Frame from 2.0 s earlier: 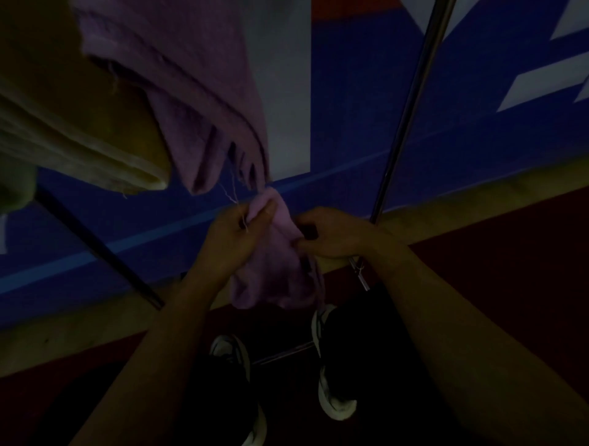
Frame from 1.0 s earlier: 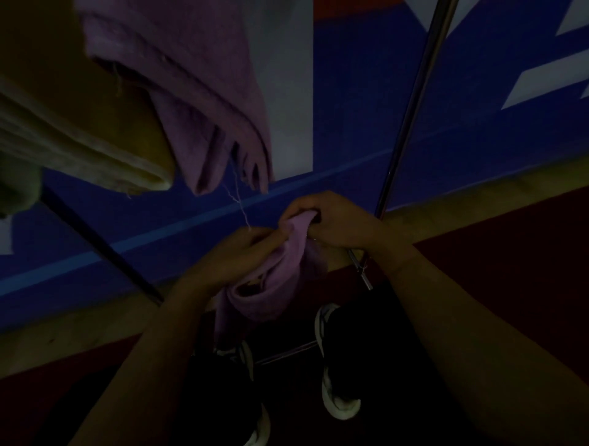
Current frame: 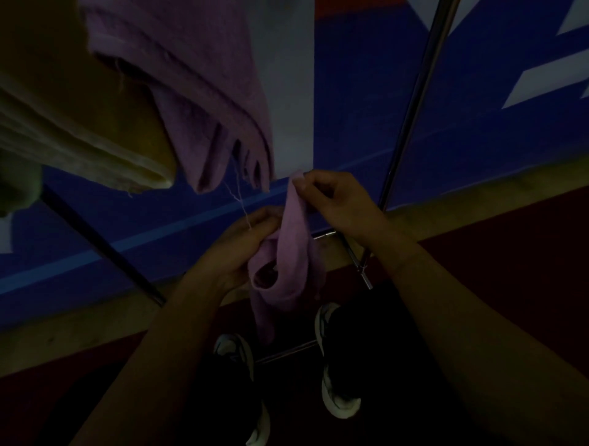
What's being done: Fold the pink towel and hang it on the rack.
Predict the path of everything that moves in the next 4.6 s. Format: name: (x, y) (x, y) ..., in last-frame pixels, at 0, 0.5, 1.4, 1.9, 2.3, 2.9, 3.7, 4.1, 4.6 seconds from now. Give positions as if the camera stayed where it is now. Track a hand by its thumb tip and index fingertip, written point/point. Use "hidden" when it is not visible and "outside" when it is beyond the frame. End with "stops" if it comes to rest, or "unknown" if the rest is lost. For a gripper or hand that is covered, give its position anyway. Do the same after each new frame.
pink towel: (287, 259) (292, 261) (297, 260) (300, 262) (302, 260) (296, 271) (288, 270) (279, 264) (287, 256)
left hand: (285, 217)/(294, 220) (275, 217)/(278, 209) (285, 223)/(300, 209) (296, 219)/(295, 234) (298, 217)/(296, 229) (288, 212)/(284, 230) (248, 204)/(250, 209) (186, 198)/(183, 200) (251, 209)/(246, 220)
right hand: (298, 181)/(295, 196) (300, 189)/(299, 197) (309, 188)/(303, 200) (295, 200)/(294, 208) (288, 201)/(290, 210) (296, 205)/(295, 215) (282, 246)/(302, 245) (316, 263)/(322, 258) (301, 222)/(304, 233)

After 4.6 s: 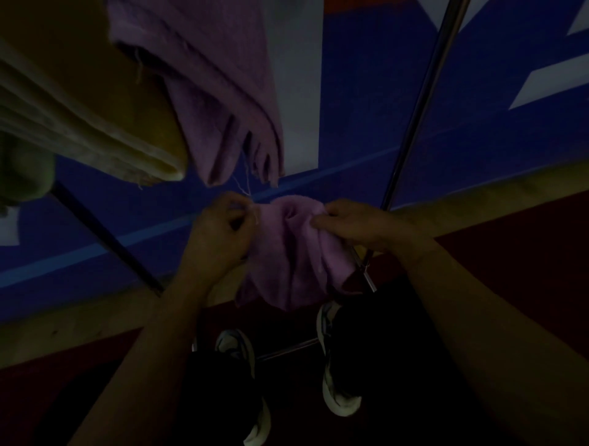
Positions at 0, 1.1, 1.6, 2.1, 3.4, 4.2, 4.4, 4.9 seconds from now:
pink towel: (292, 253) (307, 260) (298, 255) (296, 269) (294, 275) (290, 269) (286, 262) (286, 267)
left hand: (257, 205)/(251, 216) (283, 212)/(281, 212) (275, 212)/(276, 209) (276, 207)/(277, 212) (290, 227)/(294, 221) (264, 234)/(261, 222) (217, 236)/(212, 231) (199, 235)/(200, 235)
right hand: (306, 219)/(309, 230) (296, 209)/(287, 200) (317, 197)/(316, 193) (280, 218)/(272, 206) (295, 230)/(282, 223) (295, 250)/(299, 229) (343, 241)/(347, 233) (365, 218)/(364, 214)

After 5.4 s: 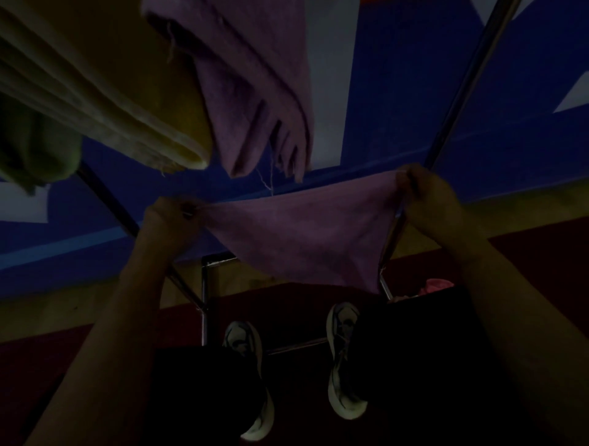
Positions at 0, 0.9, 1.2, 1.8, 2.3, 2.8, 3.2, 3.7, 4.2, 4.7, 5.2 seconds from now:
pink towel: (313, 232) (324, 229) (305, 244) (298, 267) (322, 258) (319, 262) (319, 259) (306, 270) (316, 263) (319, 256) (323, 256)
left hand: (204, 210)/(203, 206) (220, 208)/(220, 221) (215, 206)/(208, 211) (258, 207)/(260, 198) (310, 224)/(314, 195) (314, 217)/(328, 216) (311, 215)/(315, 220) (312, 216)/(301, 222) (312, 215)/(297, 216) (296, 249)/(284, 246) (290, 257)/(277, 268)
right hand: (398, 178)/(393, 185) (404, 154)/(395, 168) (379, 187)/(373, 198) (318, 249)/(309, 251) (315, 222)/(318, 216) (318, 214)/(318, 212) (316, 219)/(310, 209) (316, 226)/(319, 240) (311, 224)/(309, 221) (320, 212)/(317, 209) (327, 211)/(326, 211)

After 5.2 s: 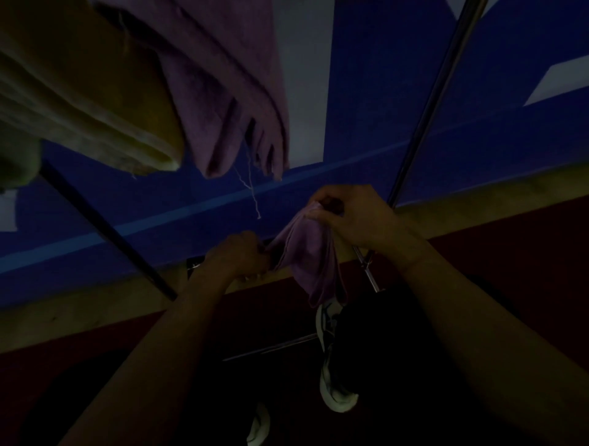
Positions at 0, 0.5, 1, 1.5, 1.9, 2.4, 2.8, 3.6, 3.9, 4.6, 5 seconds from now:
pink towel: (308, 253) (308, 256) (296, 257) (300, 252) (281, 248) (305, 238) (291, 242) (268, 237) (291, 242) (300, 222) (299, 248)
left hand: (276, 256)/(263, 268) (271, 269)/(262, 276) (251, 222)/(259, 228) (247, 229)/(247, 238) (237, 197)/(252, 210) (273, 201)/(279, 193) (268, 197)/(285, 195) (224, 174)/(244, 169) (227, 187)/(253, 192) (257, 188)/(260, 185) (260, 202)/(266, 202)
right hand: (311, 208)/(310, 208) (309, 217)/(309, 212) (325, 225)/(333, 218) (321, 220)/(328, 216) (323, 195)/(329, 202) (338, 172)/(341, 190) (337, 169)/(329, 187) (308, 222)/(291, 226) (306, 213)/(291, 211) (331, 186)/(323, 190) (325, 192)/(321, 195)

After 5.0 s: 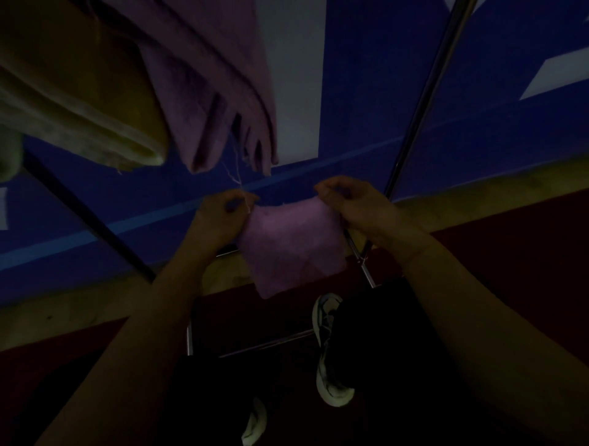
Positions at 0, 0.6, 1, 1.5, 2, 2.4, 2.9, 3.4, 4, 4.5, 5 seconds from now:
pink towel: (293, 244) (291, 230) (296, 250) (293, 253) (284, 264) (320, 227) (315, 247) (304, 249) (308, 248) (293, 254) (307, 257)
left hand: (253, 198)/(260, 198) (248, 191)/(258, 193) (269, 251)/(271, 236) (261, 248)/(255, 250) (294, 218)/(287, 212) (295, 252)/(284, 223) (285, 228)/(282, 228) (275, 229)/(276, 216) (273, 240)/(270, 230) (256, 224)/(256, 220) (267, 222)/(269, 222)
right hand: (319, 187)/(315, 190) (321, 194)/(315, 181) (321, 214)/(311, 204) (312, 236)/(321, 222) (293, 242)/(303, 237) (328, 204)/(321, 192) (340, 230)/(324, 202) (336, 231)/(335, 228) (332, 229)/(341, 220) (307, 263)/(333, 254) (305, 251)/(328, 248)

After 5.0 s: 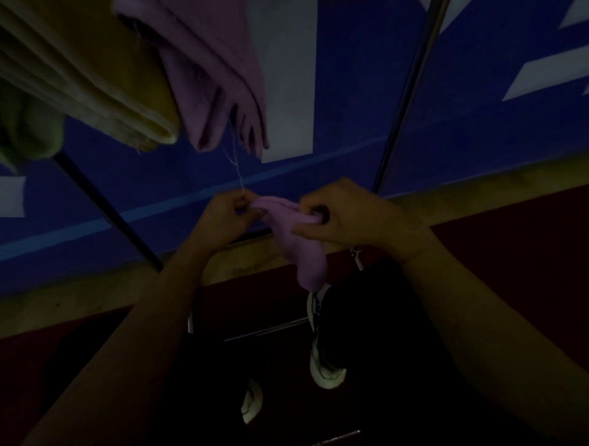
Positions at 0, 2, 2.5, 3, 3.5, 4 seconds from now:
pink towel: (296, 237) outside outside (315, 3) outside outside
right hand: (293, 228)/(313, 227) outside outside outside outside outside

